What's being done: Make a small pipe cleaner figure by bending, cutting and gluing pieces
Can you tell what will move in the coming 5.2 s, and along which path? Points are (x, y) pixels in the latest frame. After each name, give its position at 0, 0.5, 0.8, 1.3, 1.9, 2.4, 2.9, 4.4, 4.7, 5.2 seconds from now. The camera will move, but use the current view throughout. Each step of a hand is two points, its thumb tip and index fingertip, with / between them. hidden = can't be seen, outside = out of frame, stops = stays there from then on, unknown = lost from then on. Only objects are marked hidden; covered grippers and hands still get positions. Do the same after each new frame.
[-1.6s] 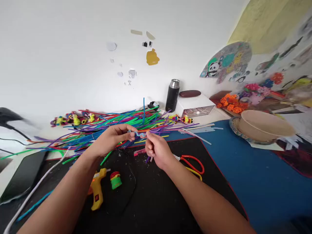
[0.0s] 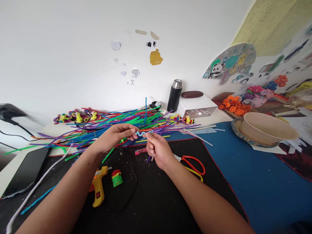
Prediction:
left hand: (138, 130)/(139, 133) (140, 133)/(139, 136) (140, 134)/(139, 137) (137, 128)/(140, 134) (136, 136)/(139, 134) (137, 134)/(139, 135) (141, 143)/(143, 138) (141, 136)/(138, 139) (140, 140)/(137, 142) (141, 139)/(139, 142)

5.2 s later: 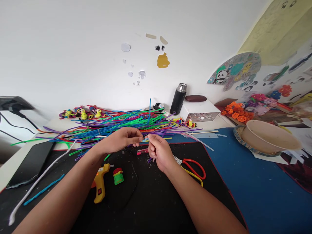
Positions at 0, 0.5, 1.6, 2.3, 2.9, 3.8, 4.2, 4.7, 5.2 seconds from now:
light blue zigzag pipe cleaner: (145, 138) (144, 140) (140, 132) (140, 128) (138, 126) (139, 125) (142, 126) (142, 129) (144, 136)
red and yellow handled scissors: (187, 166) (187, 166) (187, 166) (180, 167) (181, 166) (174, 173) (155, 161) (150, 159) (150, 158)
left hand: (145, 139)/(142, 142) (145, 138)/(141, 142) (140, 131)/(136, 134) (139, 131)/(136, 134) (136, 126)/(135, 132) (137, 125)/(137, 131) (142, 126)/(139, 133) (142, 129)/(140, 134) (146, 135)/(143, 139)
right hand: (147, 134)/(150, 141) (146, 135)/(148, 141) (136, 151)/(136, 146) (187, 175)/(182, 164) (192, 174)/(184, 162) (176, 181)/(172, 176) (163, 162)/(152, 161) (151, 156)/(147, 160) (147, 157)/(147, 162)

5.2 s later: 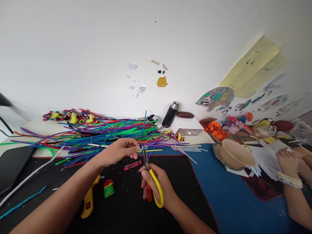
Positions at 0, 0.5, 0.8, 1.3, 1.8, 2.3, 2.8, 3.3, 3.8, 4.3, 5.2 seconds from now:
light blue zigzag pipe cleaner: (140, 149) (141, 150) (138, 150) (142, 149) (141, 151) (139, 152) (140, 153) (140, 154) (141, 154) (144, 154) (145, 153)
red and yellow handled scissors: (149, 172) (150, 172) (152, 172) (152, 172) (151, 173) (150, 174) (150, 176) (149, 177) (152, 176) (155, 175) (156, 176)
left hand: (143, 149)/(139, 152) (145, 149)/(140, 153) (136, 137)/(135, 144) (138, 149)/(139, 147) (139, 155)/(140, 152) (133, 153)/(137, 149) (134, 156)/(137, 150) (136, 158)/(137, 154) (137, 159)/(138, 155) (139, 155)/(138, 154) (140, 155)/(138, 155)
right hand: (142, 170)/(140, 174) (142, 170)/(141, 175) (144, 169)/(143, 174) (145, 169)/(144, 173) (144, 171)/(143, 175) (144, 172)/(142, 174) (144, 173)/(142, 177) (144, 175)/(141, 177) (147, 173)/(143, 176) (148, 174)/(144, 176) (149, 174)/(145, 177)

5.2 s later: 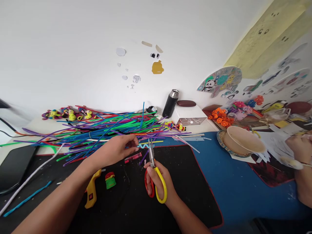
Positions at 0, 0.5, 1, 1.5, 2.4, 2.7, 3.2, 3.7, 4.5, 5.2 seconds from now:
left hand: (138, 148)/(136, 148) (137, 148)/(137, 148) (137, 147)/(135, 148) (139, 149)/(138, 147) (139, 149)/(138, 148) (142, 150)/(140, 149) (142, 148)/(138, 150) (141, 148)/(138, 151) (142, 148)/(139, 150) (145, 148)/(141, 151)

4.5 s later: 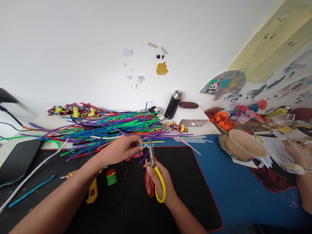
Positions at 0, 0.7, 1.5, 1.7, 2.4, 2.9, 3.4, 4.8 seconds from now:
left hand: (144, 147)/(141, 149) (147, 147)/(143, 150) (147, 149)/(143, 152) (147, 148)/(143, 151) (148, 147)/(143, 151) (148, 148)/(144, 148) (147, 151)/(146, 146) (150, 144)/(145, 148)

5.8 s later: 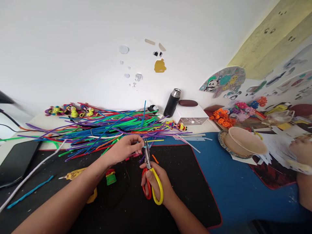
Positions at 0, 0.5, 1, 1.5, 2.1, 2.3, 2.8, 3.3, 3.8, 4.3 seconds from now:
red and yellow handled scissors: (150, 170) (150, 169) (151, 169) (171, 163) (178, 170) stops
left hand: (147, 144)/(144, 148) (147, 144)/(144, 148) (146, 141)/(142, 146) (145, 141)/(142, 145) (146, 145)/(144, 148) (145, 144)/(144, 147) (144, 144)/(142, 147) (146, 141)/(144, 146) (144, 140)/(144, 141) (147, 144)/(144, 147)
right hand: (146, 169)/(140, 168) (143, 167)/(143, 174) (145, 167)/(144, 172) (169, 168)/(169, 160) (152, 150)/(150, 152) (146, 146)/(145, 150) (144, 144)/(145, 150) (146, 142)/(146, 148) (152, 144)/(152, 149) (153, 143)/(152, 148)

